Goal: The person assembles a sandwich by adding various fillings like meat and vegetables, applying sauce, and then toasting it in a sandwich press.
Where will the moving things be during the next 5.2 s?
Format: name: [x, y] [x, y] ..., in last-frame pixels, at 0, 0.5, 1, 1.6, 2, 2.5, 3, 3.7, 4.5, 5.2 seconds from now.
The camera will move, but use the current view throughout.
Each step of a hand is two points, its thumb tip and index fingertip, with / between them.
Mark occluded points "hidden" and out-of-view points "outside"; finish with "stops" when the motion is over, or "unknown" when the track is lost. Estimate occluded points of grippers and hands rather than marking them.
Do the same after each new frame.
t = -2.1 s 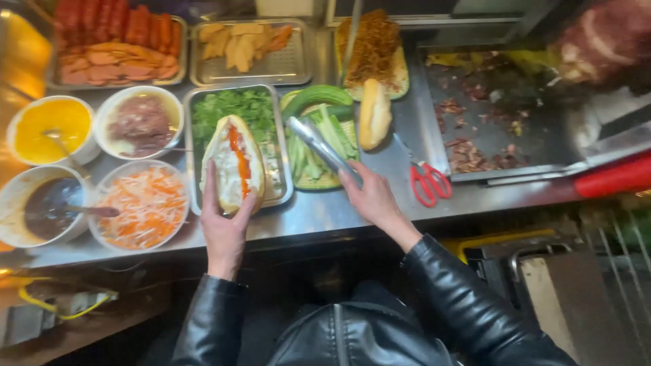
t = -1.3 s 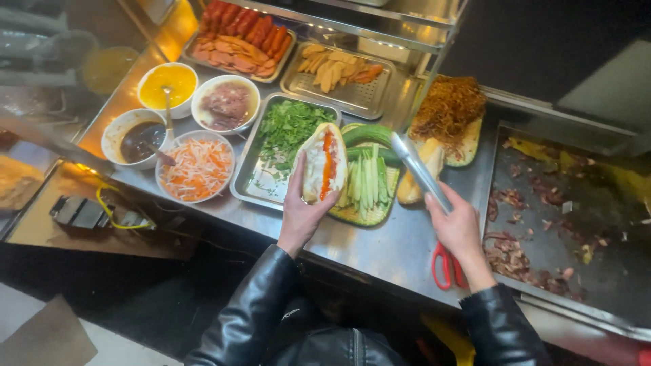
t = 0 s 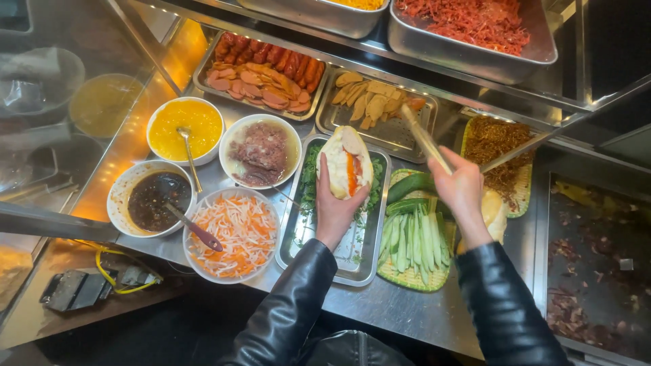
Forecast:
split baguette with chili sauce: [346, 163] [345, 163] [360, 163] [359, 158] [345, 160] [340, 164] [353, 163] [322, 165] [223, 124] [229, 126]
metal tongs: [426, 139] [436, 117] [439, 115] [435, 149] [413, 140] [412, 119] [436, 156] [379, 137] [276, 133] [311, 105]
pale pork roll slice: [352, 140] [353, 142] [369, 143] [367, 141] [351, 140] [347, 143] [361, 145] hidden hidden hidden
red-edged roast pork slice: hidden hidden [409, 111] [391, 118] [350, 163] [345, 167] [359, 167] [330, 165] hidden hidden
pale pork roll strip: hidden hidden hidden hidden hidden hidden [402, 132] [322, 181] [232, 138] [233, 141]
left hand: [369, 192]/[322, 155] [368, 194]/[322, 154] [376, 193]/[338, 152] [377, 190]/[339, 148] [362, 189]/[320, 149] [361, 192]/[318, 154] [370, 194]/[332, 152] [349, 196]/[289, 152] [262, 149]/[194, 119] [257, 151]/[197, 121]
right hand: [430, 164]/[438, 152] [446, 126]/[448, 114] [449, 135]/[456, 124] [451, 169]/[449, 157] [418, 162]/[426, 147] [414, 138]/[423, 129] [447, 177]/[454, 164] [394, 157]/[396, 137] [292, 159]/[296, 144] [327, 130]/[332, 118]

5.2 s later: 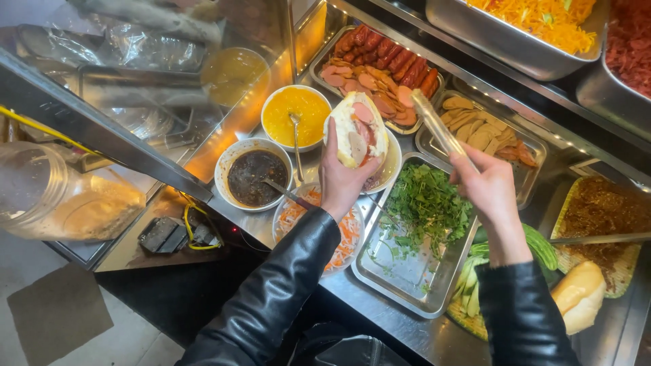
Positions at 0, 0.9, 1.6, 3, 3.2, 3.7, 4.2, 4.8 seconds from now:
split baguette with chili sauce: [357, 129] [354, 130] [324, 179] [268, 273] [259, 279] [260, 262] [280, 285] [295, 294]
metal tongs: [439, 128] [439, 126] [438, 212] [329, 276] [337, 288] [354, 303] [349, 270] [429, 280]
pink sausage slice: [362, 112] [359, 108] [322, 151] hidden hidden hidden hidden hidden
pink sausage slice: [405, 97] [352, 127] [323, 172] hidden hidden hidden hidden hidden
bunch of shredded carrot and radish: hidden hidden hidden hidden hidden [261, 255] [286, 288] [298, 291]
left hand: [377, 160]/[328, 117] [374, 156]/[324, 113] [323, 214]/[288, 163] [270, 313]/[239, 260] [263, 312]/[230, 258] [253, 300]/[232, 251] [272, 326]/[246, 271] [296, 339]/[255, 285]
right hand: [452, 158]/[455, 146] [445, 153]/[449, 138] [471, 276]/[472, 227] [332, 350]/[338, 309] outside/[340, 328] outside/[363, 333] [351, 354]/[364, 312] [440, 333]/[450, 302]

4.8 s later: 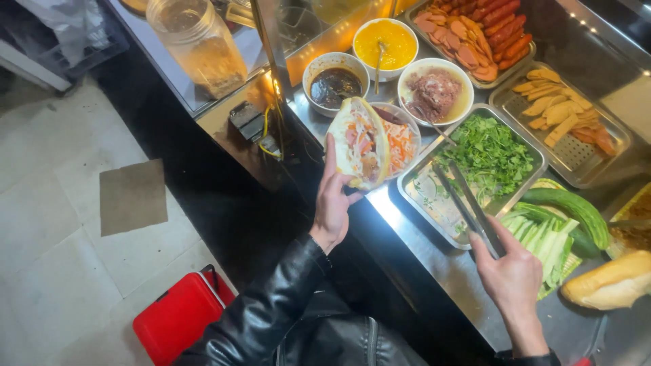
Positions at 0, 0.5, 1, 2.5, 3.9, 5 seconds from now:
split baguette with chili sauce: [359, 142] [285, 127] [280, 106] [302, 71] [583, 355] outside
metal tongs: [469, 208] [451, 199] stops
ladle with brown handle: [384, 114] [352, 101] [339, 65] [376, 62] [368, 104] [368, 104]
bunch of shredded carrot and radish: [362, 140] [287, 125] [282, 104] [303, 65] [585, 352] hidden
left hand: [351, 174]/[328, 132] [273, 156]/[258, 119] [265, 128]/[261, 96] [281, 96]/[284, 60] [563, 323]/[589, 336] outside
right hand: [469, 239]/[486, 218] [387, 123]/[408, 117] [386, 83]/[387, 78] [413, 95]/[415, 86] outside outside

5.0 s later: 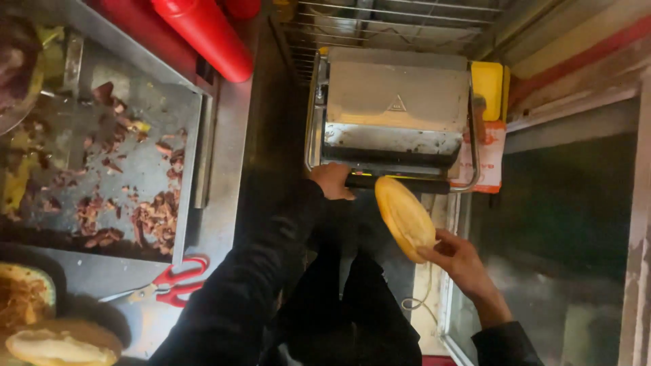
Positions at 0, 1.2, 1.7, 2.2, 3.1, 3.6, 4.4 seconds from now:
split baguette with chili sauce: [63, 345] [63, 345] [63, 345] [40, 344] outside outside outside
sandwich press lid with handle: [395, 112] [399, 99] [368, 120] [317, 188] hidden hidden hidden
left hand: [357, 199]/[346, 184] [349, 180]/[342, 173] [325, 192]/[311, 168] [94, 334]/[46, 348] outside outside outside
right hand: [413, 249]/[419, 234] [372, 187]/[375, 181] [349, 173]/[350, 174] [190, 251]/[193, 250] outside/[16, 360] outside outside

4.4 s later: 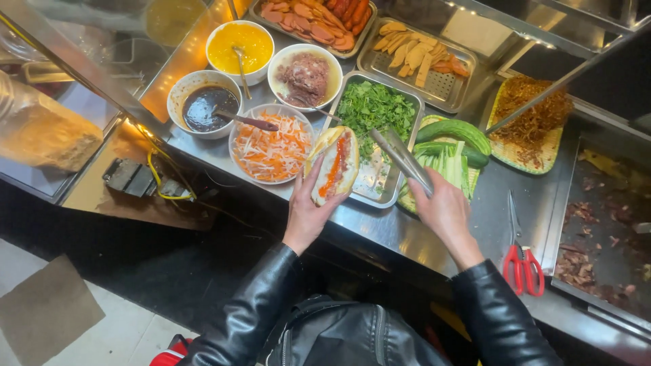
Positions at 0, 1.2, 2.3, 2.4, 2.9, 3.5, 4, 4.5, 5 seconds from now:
split baguette with chili sauce: [333, 165] [358, 147] [359, 154] [360, 155] [383, 159] [387, 138] [389, 117] [390, 100] [385, 97]
metal tongs: [403, 162] [406, 172] [464, 178] [459, 195] [447, 185] [459, 131] [446, 85] [466, 92] [456, 81]
bunch of cilantro: hidden [362, 149] [363, 153] [364, 154] [387, 156] [391, 133] [399, 107] [397, 87] [388, 85]
cucumber strip: hidden hidden hidden hidden [402, 165] [395, 133] [403, 107] [400, 90] [391, 85]
long pork roll strip: hidden hidden hidden hidden hidden hidden hidden [443, 63] [414, 52]
left hand: [345, 195]/[319, 153] [383, 179]/[334, 131] [383, 187]/[332, 142] [383, 189]/[334, 143] [404, 196]/[361, 143] [409, 170]/[366, 117] [423, 140]/[374, 96] [413, 121]/[375, 75] [404, 121]/[363, 71]
right hand: [406, 184]/[420, 171] [418, 204]/[427, 177] [474, 197]/[482, 184] [471, 210]/[479, 199] [458, 214]/[464, 196] [459, 156]/[470, 139] [451, 103]/[456, 96] [464, 108]/[472, 104] [454, 101]/[467, 87]

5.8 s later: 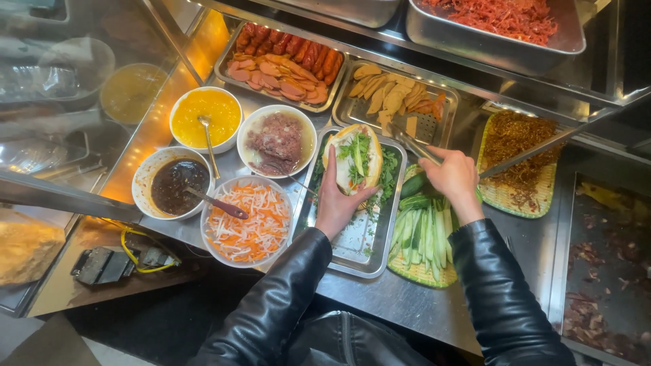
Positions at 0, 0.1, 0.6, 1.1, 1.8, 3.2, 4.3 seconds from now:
metal tongs: [417, 148] [424, 149] [425, 148] [456, 127] [430, 129] [449, 131] [430, 116]
red-edged roast pork slice: hidden hidden hidden [448, 108] [345, 158] [358, 163] [347, 165]
right hand: [420, 166]/[424, 153] [425, 171]/[431, 159] [425, 174]/[437, 158] [456, 149]/[464, 144] [429, 153]/[441, 141] [451, 155]/[458, 141] [432, 139]/[438, 130]

